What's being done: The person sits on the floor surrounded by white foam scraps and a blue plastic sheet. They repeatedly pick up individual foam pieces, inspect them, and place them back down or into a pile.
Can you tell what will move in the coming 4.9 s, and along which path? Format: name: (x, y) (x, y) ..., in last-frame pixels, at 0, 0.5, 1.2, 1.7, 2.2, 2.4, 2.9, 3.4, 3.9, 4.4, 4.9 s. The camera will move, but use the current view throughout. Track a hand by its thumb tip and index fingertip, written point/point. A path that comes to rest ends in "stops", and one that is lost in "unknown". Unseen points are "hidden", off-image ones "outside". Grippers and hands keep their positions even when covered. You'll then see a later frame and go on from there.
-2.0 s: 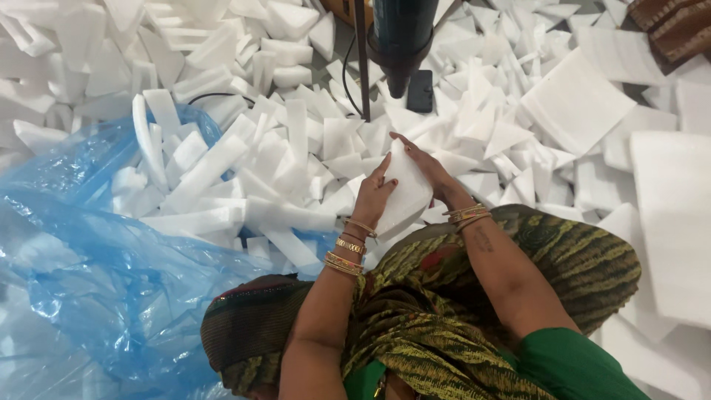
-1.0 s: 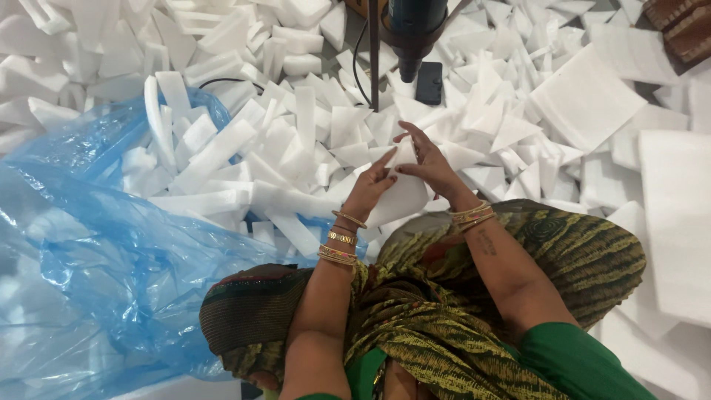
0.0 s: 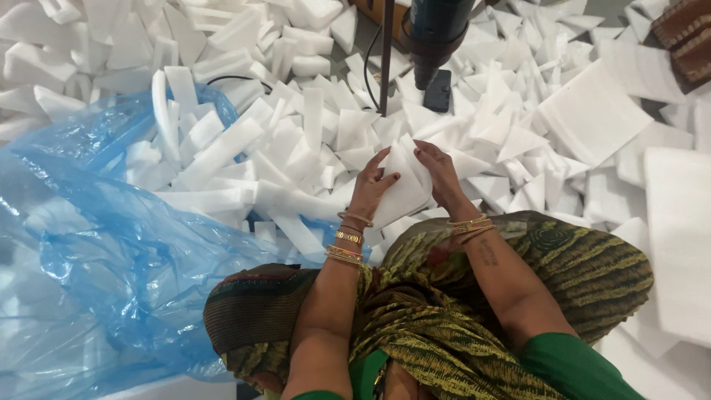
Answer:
folded white foam corner piece: (402, 182) (406, 176) (399, 116) (411, 174) (407, 185) (408, 186) (405, 180) hidden hidden hidden hidden
left hand: (397, 178)/(391, 150) (401, 169)/(398, 142) (397, 95)/(393, 68) (409, 165)/(405, 137) (405, 177)/(402, 147) (405, 178)/(403, 146) (388, 192)/(390, 164) (275, 36)/(265, 27) (258, 200)/(255, 165) (260, 207)/(259, 184) (349, 177)/(334, 157)
right hand: (418, 151)/(410, 145) (421, 144)/(411, 140) (426, 77)/(413, 78) (426, 139)/(412, 123) (418, 149)/(405, 133) (417, 152)/(404, 135) (422, 148)/(413, 137) (393, 234)/(395, 216) (404, 245)/(405, 219) (406, 244)/(409, 232) (398, 220)/(404, 212)

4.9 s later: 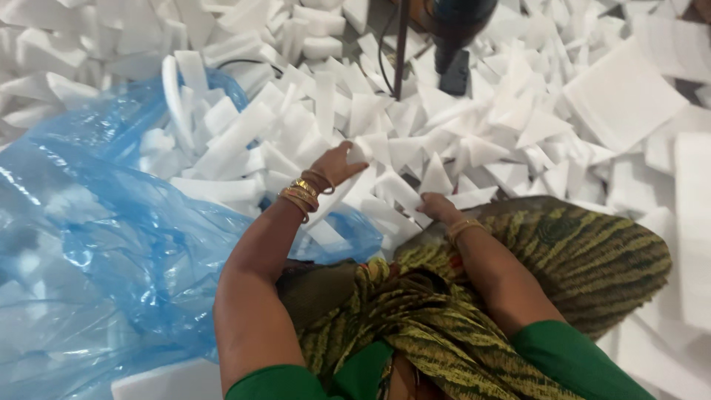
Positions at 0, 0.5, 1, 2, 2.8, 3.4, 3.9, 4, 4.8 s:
long white foam strip: (358, 183) (385, 180) (385, 188) (391, 188) (408, 186) (422, 188) (425, 190) (426, 190) (438, 143)
white foam triangle: hidden hidden hidden (432, 162) (440, 160) (443, 155) (446, 162) (446, 163) (461, 106)
left hand: (365, 165)/(350, 144) (389, 161)/(382, 154) (368, 151)/(376, 150) (376, 150)/(370, 140) (393, 144)/(393, 129) (405, 146)/(401, 126) (412, 149)/(409, 132) (412, 148)/(410, 131) (414, 81)/(429, 79)
right hand: (413, 208)/(419, 200) (393, 187)/(390, 188) (477, 143)/(486, 139) (435, 157)/(431, 141) (458, 163)/(445, 151) (459, 156)/(449, 134) (459, 165)/(444, 137) (460, 165)/(445, 137) (466, 100)/(452, 79)

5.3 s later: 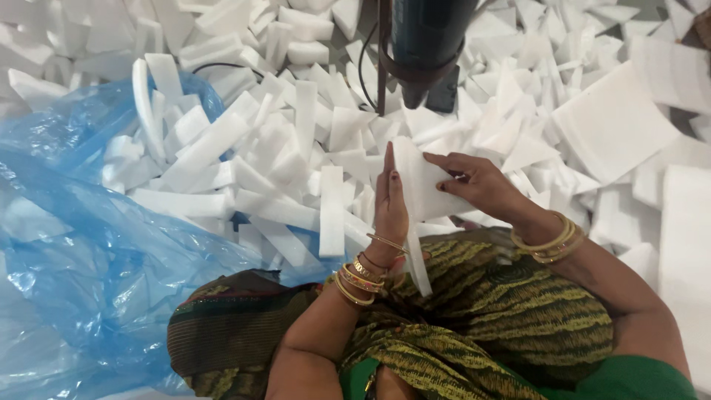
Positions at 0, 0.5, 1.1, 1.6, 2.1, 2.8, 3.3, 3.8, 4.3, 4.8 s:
long white foam strip: (410, 217) (388, 198) (355, 204) (376, 199) (403, 203) (413, 216) (416, 215) (418, 159) (420, 208) (418, 238)
white foam triangle: (433, 189) (414, 207) (381, 224) (399, 224) (429, 226) (439, 239) (443, 239) (445, 182) (452, 228) (443, 257)
white foam triangle: hidden hidden hidden (454, 167) (440, 176) (441, 186) (444, 188) (449, 134) (450, 171) (446, 204)
left hand: (397, 174)/(391, 146) (372, 166)/(382, 158) (352, 186)/(347, 174) (376, 184)/(370, 169) (401, 185)/(392, 165) (409, 194)/(405, 170) (411, 191)/(410, 168) (408, 132)/(414, 114) (407, 175)/(407, 149) (410, 212)/(399, 180)
right hand: (440, 187)/(425, 158) (433, 198)/(426, 188) (453, 188)/(451, 165) (467, 168)/(471, 162) (446, 198)/(433, 170) (452, 186)/(439, 158) (453, 186)/(438, 158) (456, 127)/(440, 106) (459, 165)/(439, 136) (443, 192)/(426, 167)

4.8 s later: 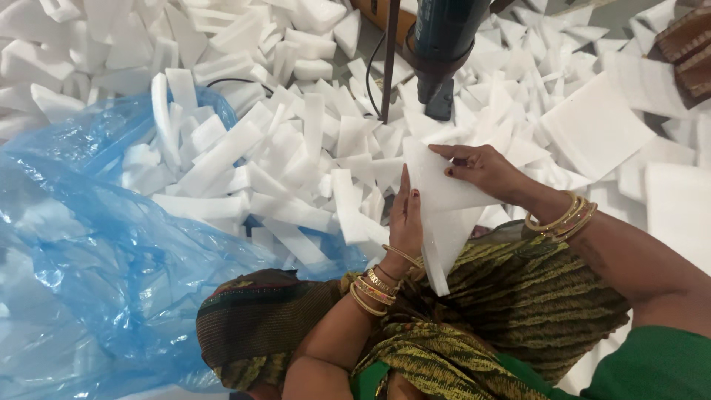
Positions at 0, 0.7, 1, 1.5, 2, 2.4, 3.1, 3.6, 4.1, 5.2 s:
long white foam strip: (425, 217) (419, 219) (421, 222) (448, 167) (443, 188) (442, 190) (404, 130) (442, 183) (451, 217) (443, 220)
white foam triangle: (450, 233) (450, 225) (412, 244) (419, 191) (427, 206) (426, 207) (390, 137) (431, 194) (440, 225) (434, 231)
white foam triangle: (450, 183) (425, 174) (397, 183) (433, 141) hidden hidden hidden hidden hidden hidden
left hand: (417, 192)/(405, 164) (403, 190)/(439, 183) (403, 198)/(444, 186) (396, 187)/(384, 167) (424, 195)/(407, 159) (423, 188)/(411, 154) (393, 112)/(389, 82) (426, 176)/(418, 146) (440, 203)/(429, 169) (435, 216)/(430, 168)
right hand: (447, 172)/(429, 150) (460, 143)/(446, 129) (457, 166)/(433, 139) (476, 124)/(467, 109) (441, 147)/(424, 140) (433, 145)/(417, 152) (414, 91)/(406, 95) (435, 136)/(414, 130) (445, 163)/(426, 163) (430, 178)/(422, 157)

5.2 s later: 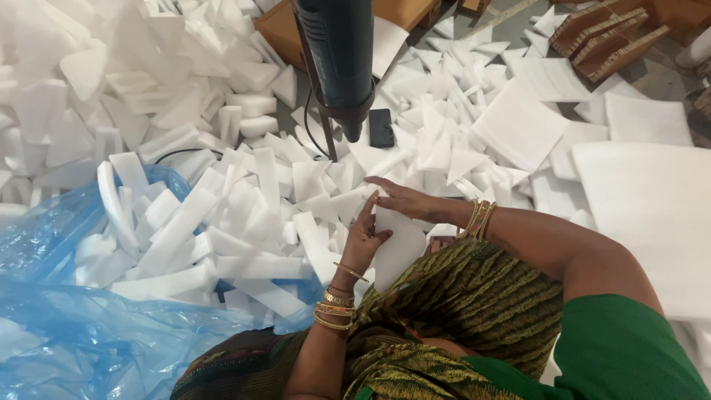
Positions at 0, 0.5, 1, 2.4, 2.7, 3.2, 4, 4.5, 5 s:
long white foam strip: (400, 237) (387, 230) (372, 216) (392, 209) (380, 188) (354, 164) (398, 224) stops
white foam triangle: hidden hidden hidden (385, 222) (373, 199) (347, 173) (394, 234) stops
left hand: (391, 235)/(376, 191) (377, 225)/(361, 190) (343, 211)/(348, 204) (377, 217)/(362, 188) (365, 197)/(352, 170) (340, 161)/(328, 136) (385, 221)/(361, 186) (372, 213)/(368, 187) (394, 227)/(378, 197)
right hand: (377, 200)/(368, 182) (380, 220)/(372, 200) (385, 236)/(370, 198) (383, 175)/(374, 172) (371, 155)/(363, 155) (351, 123)/(340, 127) (380, 196)/(368, 173) (378, 196)/(373, 177) (386, 191)/(380, 182)

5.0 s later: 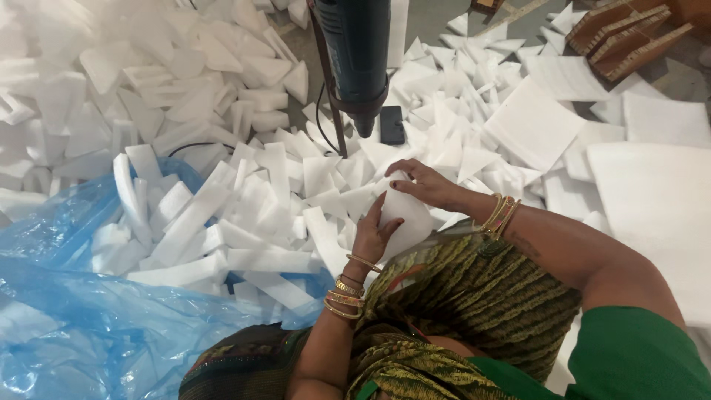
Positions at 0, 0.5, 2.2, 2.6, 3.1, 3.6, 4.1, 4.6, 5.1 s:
long white foam strip: (325, 241) (325, 241) (325, 241) (325, 241) (331, 229) (331, 218) (357, 215) (363, 219) (347, 213)
white foam triangle: hidden hidden hidden hidden hidden hidden (484, 146) (403, 204) (367, 197)
left hand: (402, 221)/(386, 191) (405, 225)/(387, 187) (122, 55)/(60, 33) (282, 208)/(266, 206) (345, 244)/(323, 240) (332, 224)/(320, 209) (342, 202)/(351, 199) (358, 202)/(355, 190) (343, 198)/(332, 184)
right hand: (394, 185)/(388, 176) (393, 182)/(388, 182) (425, 208)/(421, 198) (495, 205)/(493, 180) (526, 233)/(530, 211) (538, 212)/(542, 192) (510, 163)/(506, 147) (416, 178)/(415, 161) (393, 183)/(391, 181)

